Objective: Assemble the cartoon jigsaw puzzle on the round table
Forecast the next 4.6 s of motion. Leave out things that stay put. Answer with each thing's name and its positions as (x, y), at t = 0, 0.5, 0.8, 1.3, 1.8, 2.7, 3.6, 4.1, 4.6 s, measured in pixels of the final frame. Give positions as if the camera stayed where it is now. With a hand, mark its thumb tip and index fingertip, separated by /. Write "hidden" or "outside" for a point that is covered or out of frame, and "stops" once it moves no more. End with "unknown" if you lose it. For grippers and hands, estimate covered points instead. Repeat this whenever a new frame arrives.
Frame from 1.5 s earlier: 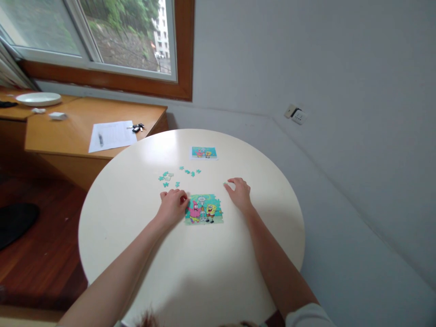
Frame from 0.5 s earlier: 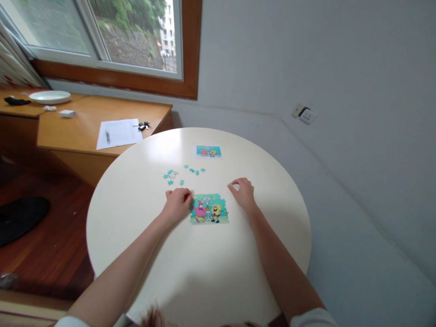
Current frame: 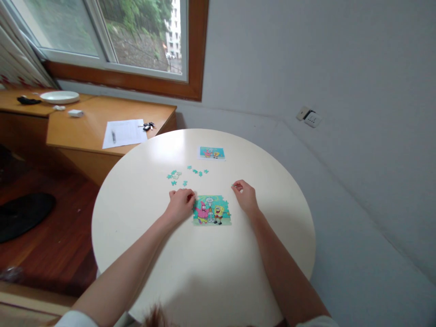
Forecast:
turquoise jigsaw piece: (196, 193) (205, 196) (205, 196) (204, 196) (195, 193) (195, 193) (195, 193) (196, 191) (189, 188)
left hand: (193, 196)/(194, 203) (203, 201)/(204, 198) (201, 199)/(203, 200) (200, 196)/(203, 198) (190, 195)/(193, 197) (191, 197)/(193, 200) (191, 197)/(193, 200) (193, 193)/(192, 195) (188, 186)/(181, 189)
right hand: (232, 186)/(232, 186) (207, 194)/(210, 195) (206, 195)/(209, 197) (206, 194)/(207, 195) (210, 194)/(208, 193) stops

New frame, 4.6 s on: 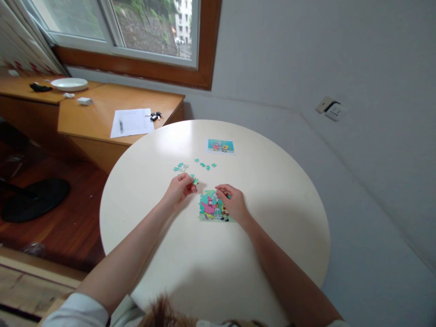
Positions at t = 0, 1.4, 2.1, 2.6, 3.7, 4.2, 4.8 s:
turquoise jigsaw piece: (196, 182) (204, 187) (203, 187) (202, 187) (187, 184) stops
left hand: (195, 180)/(187, 183) (202, 189)/(204, 190) (200, 191)/(201, 193) (200, 192)/(202, 194) (218, 203)/(216, 185) (220, 205)/(217, 187) (224, 212)/(226, 196)
right hand: (217, 191)/(214, 190) (217, 191)/(214, 190) (216, 192)/(214, 191) (217, 192)/(214, 191) (249, 177)/(247, 176) (246, 178)/(245, 177) (244, 177)/(243, 178)

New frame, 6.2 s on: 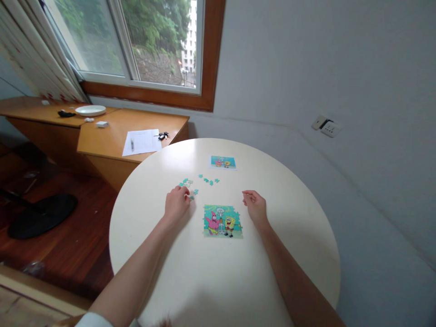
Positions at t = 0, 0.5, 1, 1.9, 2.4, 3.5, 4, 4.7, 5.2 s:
left hand: (184, 197)/(189, 196) (173, 185)/(175, 184) (173, 186)/(175, 184) (175, 184)/(178, 183) (175, 184)/(177, 183) (174, 183)/(178, 182) (174, 184)/(178, 182) (179, 185)/(180, 179) (183, 188)/(181, 180)
right hand: (243, 193)/(242, 194) (242, 193)/(244, 194) (244, 197)/(249, 202) (241, 195)/(246, 199) (241, 193)/(246, 199) (238, 195)/(251, 204) (241, 193)/(254, 204) (241, 193)/(239, 188) (238, 195)/(235, 194)

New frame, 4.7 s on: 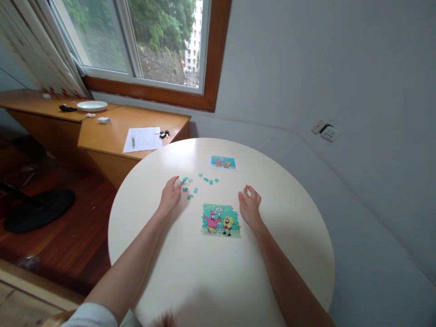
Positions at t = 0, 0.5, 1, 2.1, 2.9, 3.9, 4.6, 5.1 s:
left hand: (179, 184)/(180, 177) (183, 186)/(181, 179) (183, 187)/(181, 180) (181, 186)/(178, 180) (165, 183)/(170, 181) stops
right hand: (240, 193)/(239, 189) (237, 195)/(234, 194) (215, 181)/(209, 176) (223, 183)/(215, 177) (212, 180)/(203, 175) (217, 183)/(218, 180) (225, 181)/(220, 180) (212, 177)/(207, 177)

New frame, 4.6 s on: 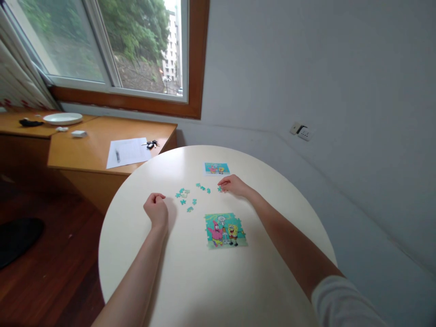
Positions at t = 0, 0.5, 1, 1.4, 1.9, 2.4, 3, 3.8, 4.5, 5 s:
left hand: (160, 199)/(164, 198) (161, 199)/(164, 199) (160, 199)/(164, 198) (160, 199)/(165, 199) (159, 199)/(164, 199) (159, 199)/(164, 199) (159, 199)/(164, 199) (165, 198)/(169, 199) (174, 198)/(178, 196) (190, 207)/(196, 203)
right hand: (222, 188)/(217, 187) (209, 185)/(204, 185) (177, 198)/(178, 196) (186, 192)/(184, 191) (189, 190)/(186, 188) (181, 192)/(182, 189) (188, 200)/(187, 196) (230, 189)/(228, 185) (242, 193)/(240, 192) (239, 194)/(238, 194)

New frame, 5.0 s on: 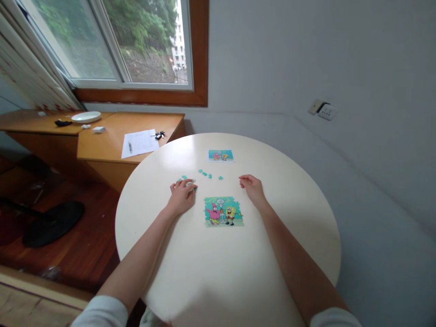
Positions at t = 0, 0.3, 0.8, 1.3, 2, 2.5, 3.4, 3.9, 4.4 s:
turquoise jigsaw piece: (192, 192) (192, 192) (194, 192) (194, 191) (195, 186) (193, 186) (190, 185) (198, 192) (204, 194)
left hand: (192, 191)/(198, 188) (193, 193)/(195, 189) (193, 193)/(193, 190) (193, 192)/(192, 192) (195, 185)/(192, 187) (192, 183)/(188, 187) (192, 183)/(191, 181) (199, 191)/(200, 187) (196, 184)/(203, 187)

